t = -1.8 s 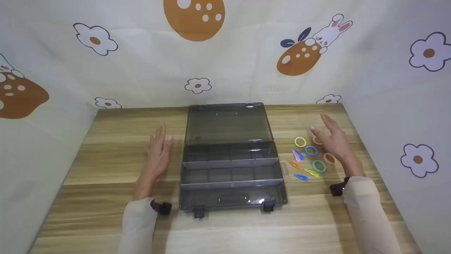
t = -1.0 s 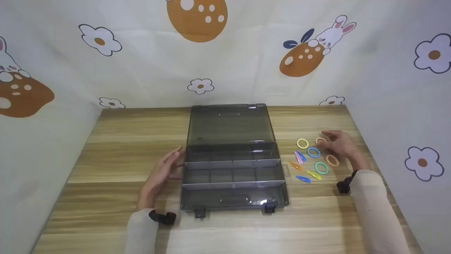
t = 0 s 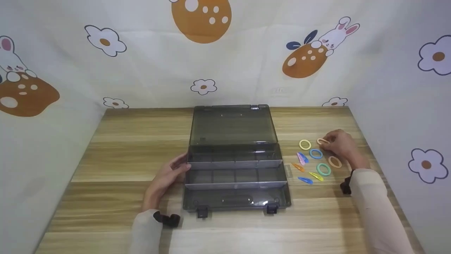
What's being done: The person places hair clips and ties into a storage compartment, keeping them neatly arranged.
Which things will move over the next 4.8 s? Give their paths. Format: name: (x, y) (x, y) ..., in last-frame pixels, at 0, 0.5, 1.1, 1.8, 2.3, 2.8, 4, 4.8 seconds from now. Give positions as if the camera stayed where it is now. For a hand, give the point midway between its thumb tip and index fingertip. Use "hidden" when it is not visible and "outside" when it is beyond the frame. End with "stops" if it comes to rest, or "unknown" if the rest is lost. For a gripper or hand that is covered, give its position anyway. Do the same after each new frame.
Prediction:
peach hair tie: (323, 142) (323, 135) (309, 122) (277, 119) (253, 123) (227, 129) (199, 151) (200, 158)
right hand: (320, 146) (320, 140) (306, 127) (273, 124) (250, 128) (224, 133) (197, 155) (197, 151)

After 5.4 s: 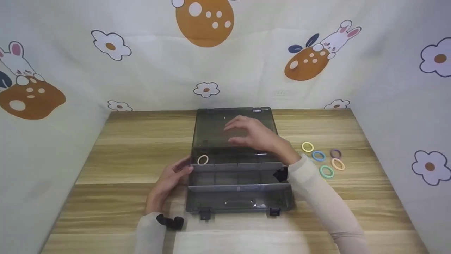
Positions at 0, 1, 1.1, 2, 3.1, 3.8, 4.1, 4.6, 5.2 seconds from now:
yellow hair tie: (307, 147) (307, 147) (307, 147) (307, 147) (307, 146) (303, 137) (299, 133) (284, 127) (260, 126)
right hand: (224, 138) (290, 134) (295, 136) (305, 147) (303, 150) (302, 142) (297, 138) (282, 131) (257, 131)

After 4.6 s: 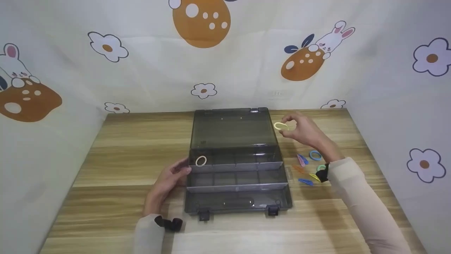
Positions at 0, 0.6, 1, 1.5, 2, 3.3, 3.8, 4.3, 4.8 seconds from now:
yellow hair tie: (281, 126) (257, 126) (240, 133) (224, 141) (217, 149) (213, 161) stops
right hand: (279, 131) (255, 131) (238, 137) (222, 145) (215, 154) (212, 151) (231, 137) (257, 142) (284, 147)

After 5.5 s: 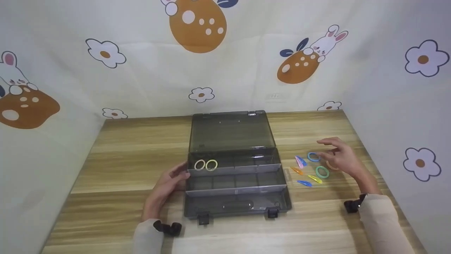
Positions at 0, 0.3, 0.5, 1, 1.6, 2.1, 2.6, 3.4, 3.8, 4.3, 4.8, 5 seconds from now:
purple hair tie: (330, 154) (330, 154) (330, 154) (330, 154) (328, 152) (319, 143) (305, 132) (267, 132) (249, 139) (231, 144) (225, 153) (225, 158)
right hand: (315, 150) (322, 150) (326, 150) (329, 155) (324, 155) (317, 146) (302, 135) (265, 136) (247, 142) (229, 147) (223, 157) (223, 161)

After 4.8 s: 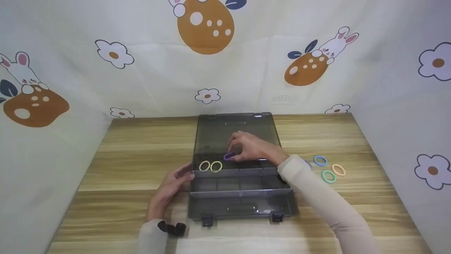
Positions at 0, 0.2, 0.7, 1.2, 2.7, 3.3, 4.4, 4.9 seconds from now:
purple hair tie: (230, 155) (230, 160) (229, 164) stops
right hand: (228, 159) (228, 163) (227, 164) (235, 153) (305, 156) (317, 161) stops

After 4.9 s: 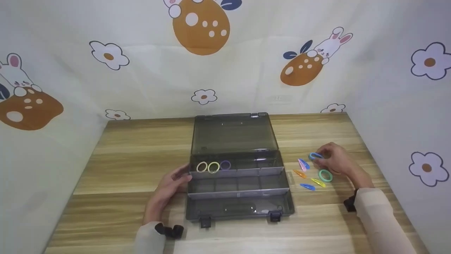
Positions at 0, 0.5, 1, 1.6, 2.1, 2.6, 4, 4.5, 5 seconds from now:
blue hair tie: (316, 156) (307, 145) (286, 142) (261, 151) (245, 152) (236, 156) (239, 166) stops
right hand: (313, 160) (303, 148) (282, 146) (258, 154) (242, 156) (234, 160) (236, 156) (249, 154) (271, 151)

